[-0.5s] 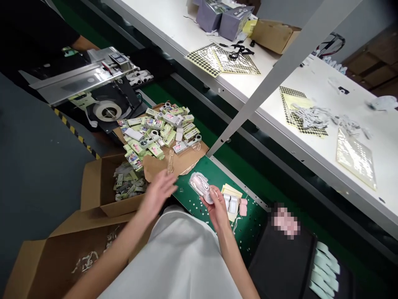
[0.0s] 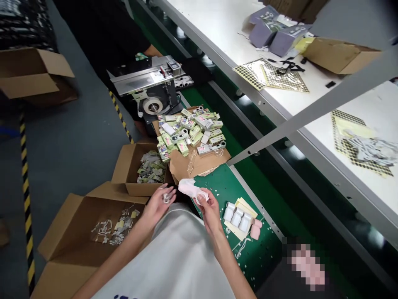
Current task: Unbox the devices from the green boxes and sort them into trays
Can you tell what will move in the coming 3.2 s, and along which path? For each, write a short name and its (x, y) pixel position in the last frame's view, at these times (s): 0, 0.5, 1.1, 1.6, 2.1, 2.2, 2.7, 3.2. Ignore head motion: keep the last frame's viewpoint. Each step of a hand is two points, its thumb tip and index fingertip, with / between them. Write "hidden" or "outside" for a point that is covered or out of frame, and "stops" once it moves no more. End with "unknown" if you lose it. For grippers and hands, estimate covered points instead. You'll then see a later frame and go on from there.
pink handheld fan: (195, 191) (189, 194) (207, 197) (209, 197) (206, 197) (207, 198) (213, 202) (224, 198)
white protective sleeve: (190, 189) (185, 193) (203, 195) (205, 194) (203, 196) (203, 197) (212, 203) (211, 218)
right hand: (198, 195)/(201, 190) (197, 194)/(196, 188) (212, 200)/(213, 193) (210, 203)/(214, 202) (210, 204)/(214, 214) (211, 202)/(215, 210) (221, 211)/(228, 224) (243, 217)/(236, 224)

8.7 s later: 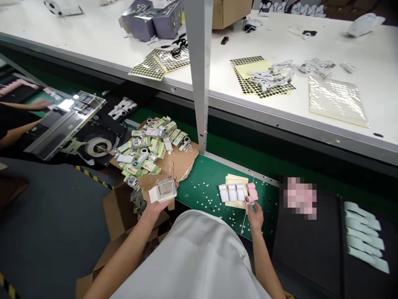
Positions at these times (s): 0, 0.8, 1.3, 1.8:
grey product box: (164, 192) (116, 232) hidden hidden
pink fan with strap: (251, 202) (235, 204) stops
left hand: (162, 176)/(171, 173) (110, 241)/(115, 235) (151, 165)/(144, 168) (149, 163)/(143, 161)
right hand: (248, 203)/(251, 202) (217, 194)/(220, 193) (215, 199)/(216, 199) (221, 200)/(221, 200)

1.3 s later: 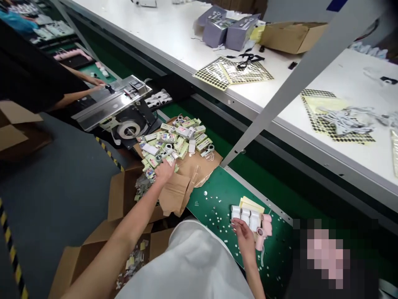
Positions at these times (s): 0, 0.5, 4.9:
white sleeved device: (192, 146) (192, 146) (214, 171)
left hand: (175, 162)/(167, 162) (174, 159)/(168, 155) (221, 167)/(218, 167)
right hand: (236, 222)/(234, 220) (242, 225)/(239, 224) (269, 260)/(263, 258)

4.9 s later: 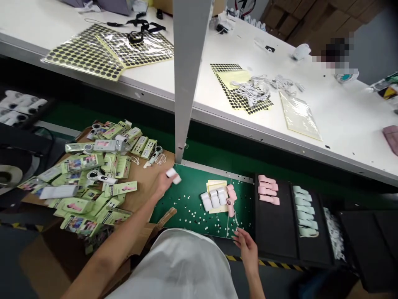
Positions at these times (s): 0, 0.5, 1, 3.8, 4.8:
white sleeved device: (173, 176) (198, 182) stops
mint fan with strap: (156, 154) (159, 150) (155, 155) (316, 234) (315, 242)
white handheld fan: hidden hidden hidden (214, 211) (198, 210)
left hand: (178, 170)/(174, 171) (166, 149)/(163, 146) (157, 151)/(150, 147) (210, 206)/(209, 201) (197, 202)/(191, 198)
right hand: (242, 232)/(238, 230) (240, 244)/(235, 242) (225, 224)/(222, 222) (316, 234)/(312, 236) (310, 258)/(309, 256)

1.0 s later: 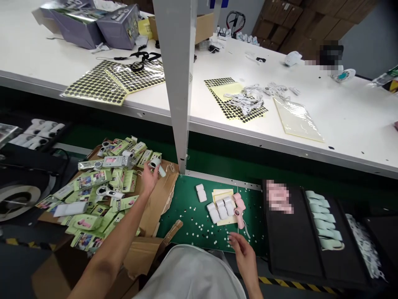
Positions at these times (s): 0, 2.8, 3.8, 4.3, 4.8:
mint fan with strap: (158, 168) (338, 245) (338, 254) stops
white handheld fan: hidden (213, 220) (198, 221) (183, 198) (194, 203)
left hand: (159, 164)/(153, 160) (215, 217)/(213, 212) (202, 213)/(195, 210) (189, 198)/(184, 194) (192, 195)/(192, 196)
right hand: (232, 237)/(229, 235) (338, 245)/(333, 247) (335, 274)/(333, 272) (318, 268)/(316, 267) (266, 262)/(262, 258)

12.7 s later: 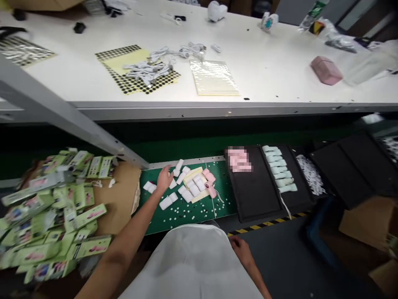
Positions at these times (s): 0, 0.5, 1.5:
green product box: hidden (53, 282) (146, 228)
left hand: (173, 173)/(172, 168) (71, 277)/(64, 280) (153, 238)/(152, 221)
right hand: (230, 239)/(227, 240) (187, 199)/(187, 198) (147, 220)/(140, 214)

